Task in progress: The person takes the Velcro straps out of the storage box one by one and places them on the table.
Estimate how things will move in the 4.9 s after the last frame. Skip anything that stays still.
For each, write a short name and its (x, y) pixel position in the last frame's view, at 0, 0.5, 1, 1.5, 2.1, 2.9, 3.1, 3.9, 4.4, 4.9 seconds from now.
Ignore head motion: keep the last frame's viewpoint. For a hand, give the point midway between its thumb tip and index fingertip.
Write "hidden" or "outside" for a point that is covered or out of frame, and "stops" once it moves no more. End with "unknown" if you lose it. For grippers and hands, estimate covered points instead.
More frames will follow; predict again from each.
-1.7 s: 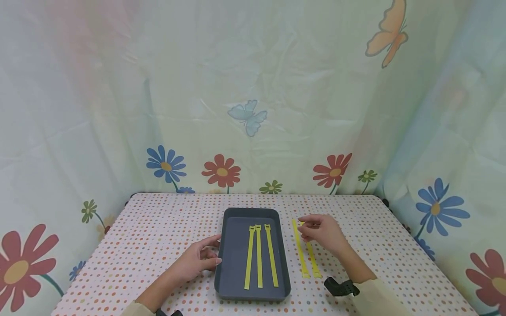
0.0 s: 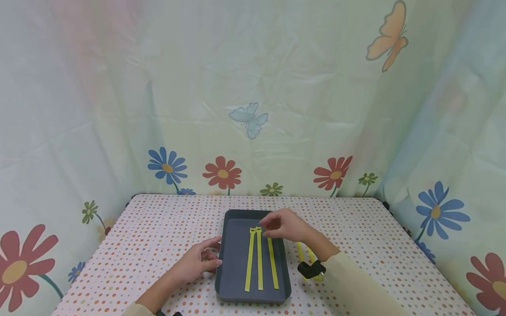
yellow Velcro strap: (250, 258) (250, 258) (250, 258) (250, 258) (250, 258) (244, 257) (243, 258) (241, 256) stops
right hand: (273, 231) (267, 236) (264, 239) (261, 245) (260, 250) (255, 252) (254, 253) stops

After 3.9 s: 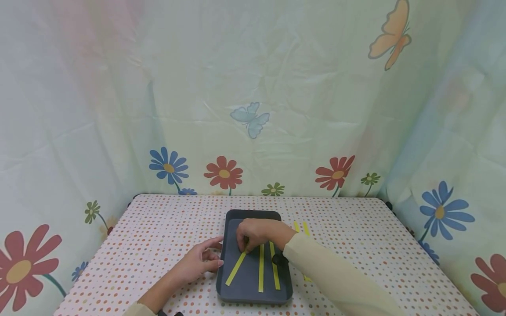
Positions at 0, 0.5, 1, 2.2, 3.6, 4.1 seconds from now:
yellow Velcro strap: (242, 256) (241, 256) (240, 255) (245, 251) (253, 252) (255, 251)
right hand: (255, 253) (253, 252) (252, 252) (257, 251) (266, 252) (266, 252)

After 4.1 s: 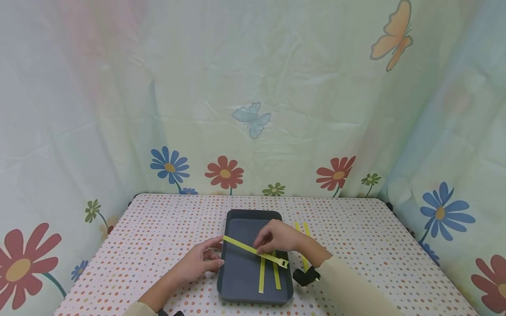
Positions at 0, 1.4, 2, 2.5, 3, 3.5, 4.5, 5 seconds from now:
yellow Velcro strap: (255, 251) (263, 248) (270, 246) (275, 245) (285, 244) (296, 247) (317, 246) (323, 245)
right hand: (267, 252) (272, 244) (280, 240) (284, 238) (295, 238) (307, 241) (328, 240) (334, 240)

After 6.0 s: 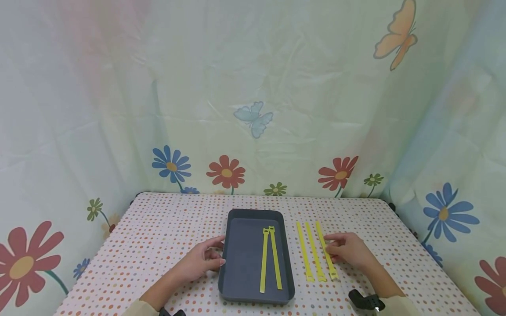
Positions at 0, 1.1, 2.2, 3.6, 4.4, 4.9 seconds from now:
yellow Velcro strap: (326, 249) (325, 249) (319, 231) stops
right hand: (337, 245) (337, 247) (334, 241) (300, 230) (286, 231) (279, 236)

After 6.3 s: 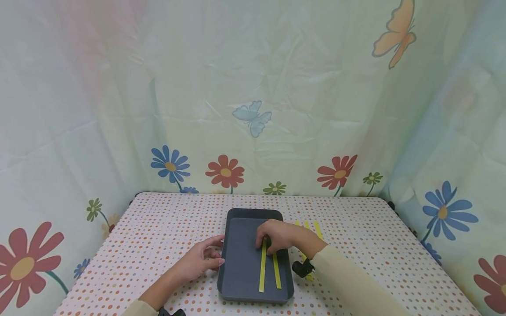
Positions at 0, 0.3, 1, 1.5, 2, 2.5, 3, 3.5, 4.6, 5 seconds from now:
yellow Velcro strap: (263, 259) (263, 258) (258, 259) (256, 258) (255, 257) (252, 257) (250, 256) (251, 254) (253, 251) (253, 250)
right hand: (273, 252) (273, 252) (270, 254) (269, 254) (269, 254) (267, 254) (263, 255) (263, 255) (266, 251) (266, 249)

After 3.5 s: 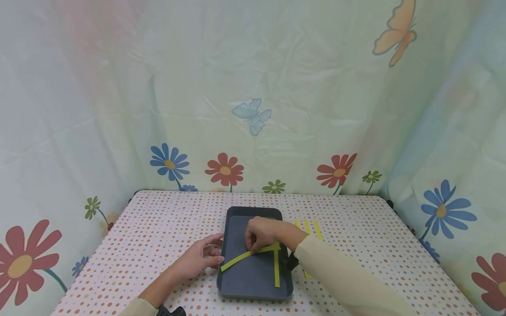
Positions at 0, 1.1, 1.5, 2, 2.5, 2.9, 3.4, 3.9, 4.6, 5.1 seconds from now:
yellow Velcro strap: (251, 252) (252, 249) (252, 248) (254, 245) (255, 246) (256, 245) (259, 241) (262, 242) (267, 241) (275, 241)
right hand: (262, 253) (265, 249) (265, 247) (267, 246) (266, 246) (267, 243) (270, 239) (272, 238) (278, 235) (284, 232)

